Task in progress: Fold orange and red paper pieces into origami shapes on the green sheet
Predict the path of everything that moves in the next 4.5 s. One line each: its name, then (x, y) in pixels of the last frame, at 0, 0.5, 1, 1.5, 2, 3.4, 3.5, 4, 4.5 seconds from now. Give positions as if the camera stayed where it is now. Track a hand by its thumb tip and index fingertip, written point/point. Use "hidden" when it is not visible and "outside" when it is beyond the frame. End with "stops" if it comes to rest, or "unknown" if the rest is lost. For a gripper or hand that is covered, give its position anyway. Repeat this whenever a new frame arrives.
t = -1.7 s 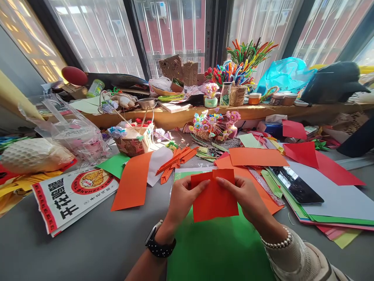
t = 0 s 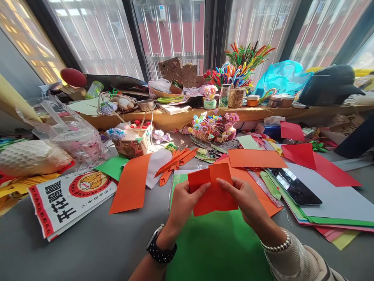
small orange paper piece: (223, 187) (222, 184) (220, 180) (221, 179) (220, 175) (225, 177) stops
small orange paper piece: (201, 192) (201, 191) (199, 186) (202, 186) (199, 177) stops

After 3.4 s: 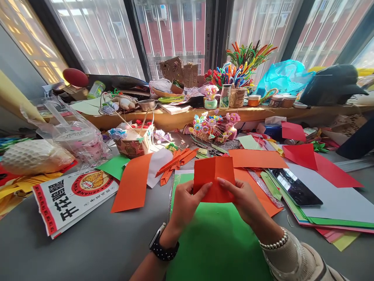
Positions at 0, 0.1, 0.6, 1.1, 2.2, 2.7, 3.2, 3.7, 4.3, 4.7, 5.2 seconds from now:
small orange paper piece: (225, 178) (226, 178) (223, 177) (223, 177) (223, 175) (221, 170) (222, 169) (224, 170) (223, 169) (220, 168) (224, 168)
small orange paper piece: (205, 178) (205, 177) (203, 179) (203, 178) (203, 179) (201, 175) (200, 172) (203, 174) (201, 174) (200, 171) (199, 172)
left hand: (211, 185)/(212, 186) (212, 185)/(212, 186) (211, 184)/(211, 183) (212, 185)/(212, 180) (212, 187)/(211, 189) (212, 186)/(212, 185) (211, 185)/(210, 185) (212, 186)/(212, 183) (212, 188)/(211, 189) (212, 188)/(209, 181) (209, 186)/(202, 176)
right hand: (221, 180)/(213, 180) (221, 180)/(213, 180) (220, 182)/(213, 181) (220, 181)/(213, 182) (220, 182)/(213, 184) (219, 182)/(217, 189) (219, 182)/(218, 188) (218, 182)/(215, 187) (217, 183)/(217, 189) (217, 183)/(215, 186) (218, 182)/(218, 188)

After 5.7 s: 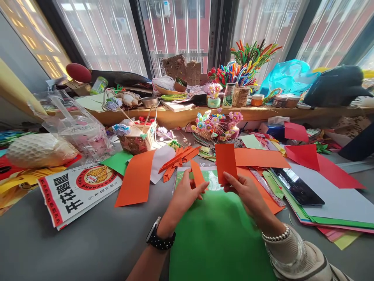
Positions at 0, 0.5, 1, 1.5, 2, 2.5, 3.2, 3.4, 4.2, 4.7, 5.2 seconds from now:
small orange paper piece: (226, 165) (212, 176) (206, 179) (203, 183) (204, 184) (200, 185) (193, 180) (195, 191) (189, 175) (193, 176) (188, 174)
orange sheet with diagonal creases: (256, 186) (256, 186) (256, 186) (256, 186) (256, 186) (251, 180) (235, 167) (221, 182) (218, 203) (220, 209) (218, 207)
long orange paper rectangle: (259, 158) (259, 158) (259, 158) (259, 158) (259, 158) (259, 158) (259, 158) (259, 158) (259, 158) (257, 153) (285, 148)
left hand: (208, 181)/(198, 172) (209, 178)/(209, 186) (212, 178)/(217, 178) (206, 174)/(212, 174) (204, 175)/(208, 174) (201, 172)/(202, 173) (196, 171)/(198, 167) (203, 174)/(199, 165) (202, 176)/(198, 170) (205, 179)/(200, 171) (202, 176)/(197, 169)
right hand: (225, 174)/(221, 182) (218, 184)/(215, 185) (220, 189)/(208, 175) (209, 195)/(204, 175) (208, 197)/(202, 177) (244, 181)/(237, 180) (252, 163)/(246, 158) (235, 172)/(227, 167) (255, 167)/(254, 165) (265, 161)/(259, 156) (300, 143)/(297, 141)

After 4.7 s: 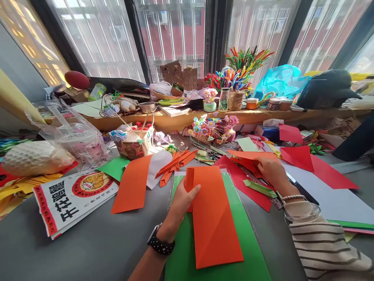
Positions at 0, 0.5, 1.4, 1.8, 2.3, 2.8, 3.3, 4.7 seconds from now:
small orange paper piece: (189, 181) (185, 179) (178, 177) (175, 180) (174, 179) (146, 179) (99, 185) (184, 187)
orange sheet with diagonal creases: (214, 214) (213, 211) (198, 226) (192, 235) stops
long orange paper rectangle: (252, 156) (278, 151) (215, 205) (206, 208) (208, 206) (213, 203) (216, 190) (214, 193)
long orange paper rectangle: (133, 184) (133, 184) (133, 184) (133, 184) (133, 184) (131, 175) (126, 162) (211, 187)
left hand: (201, 183)/(196, 176) (199, 181)/(193, 174) (191, 177)/(189, 170) (189, 176)/(185, 170) (186, 175)/(182, 169) (144, 188)/(140, 178) (119, 179)/(111, 175) (199, 190)/(201, 190)
right hand: (261, 163)/(255, 159) (293, 146)/(290, 144) (224, 187)/(227, 195) (216, 191)/(221, 200) (219, 189)/(219, 195) (220, 186)/(222, 192) (230, 182)/(229, 185) (222, 179)/(217, 176)

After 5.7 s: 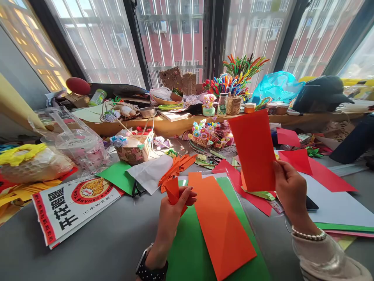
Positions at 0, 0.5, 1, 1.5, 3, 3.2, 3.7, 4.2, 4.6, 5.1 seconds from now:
small orange paper piece: (174, 192) (177, 194) (173, 194) (196, 208) (207, 185) (209, 185) (213, 188) (212, 191) (213, 195) (212, 199)
orange sheet with diagonal creases: (221, 222) (221, 222) (215, 219) (224, 208) stops
long orange paper rectangle: (255, 153) (255, 175) (259, 177) stops
long orange paper rectangle: (254, 150) (253, 174) (258, 176) stops
left hand: (192, 189)/(192, 190) (193, 189)/(194, 189) (187, 190)/(185, 179) (197, 198)/(208, 201) (204, 180)/(204, 180) (206, 183)/(204, 181) (209, 184)/(207, 183) (210, 186)/(211, 189) (210, 187)/(211, 191) (212, 190)/(216, 194)
right hand: (271, 164)/(266, 163) (264, 173)/(262, 171) (217, 251)/(208, 206) (205, 190)/(205, 200) (217, 190)/(210, 185) (217, 192)/(208, 180) (214, 188)/(214, 196) (211, 192)/(209, 196) (213, 189)/(210, 197) (214, 188)/(215, 195)

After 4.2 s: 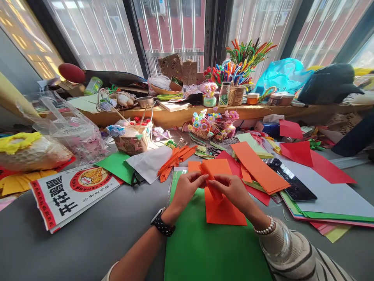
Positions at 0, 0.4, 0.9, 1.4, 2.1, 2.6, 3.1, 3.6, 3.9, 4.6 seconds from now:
small orange paper piece: (211, 181) (212, 185) (211, 189) (220, 189) (215, 189) (215, 190) (213, 186) (213, 182) (213, 187) (213, 188)
left hand: (210, 176)/(210, 179) (210, 177)/(211, 181) (212, 180)/(215, 184) (218, 184)/(222, 187) (222, 190)/(227, 195) (224, 195)/(229, 192) (219, 184)/(221, 200) (217, 179)/(216, 199) (218, 181)/(219, 201) (217, 181)/(219, 202)
right hand: (210, 181)/(208, 186) (212, 179)/(209, 187) (213, 178)/(214, 185) (217, 172)/(215, 177) (217, 172)/(216, 178) (217, 172)/(217, 177) (219, 173)/(219, 178) (217, 174)/(218, 178) stops

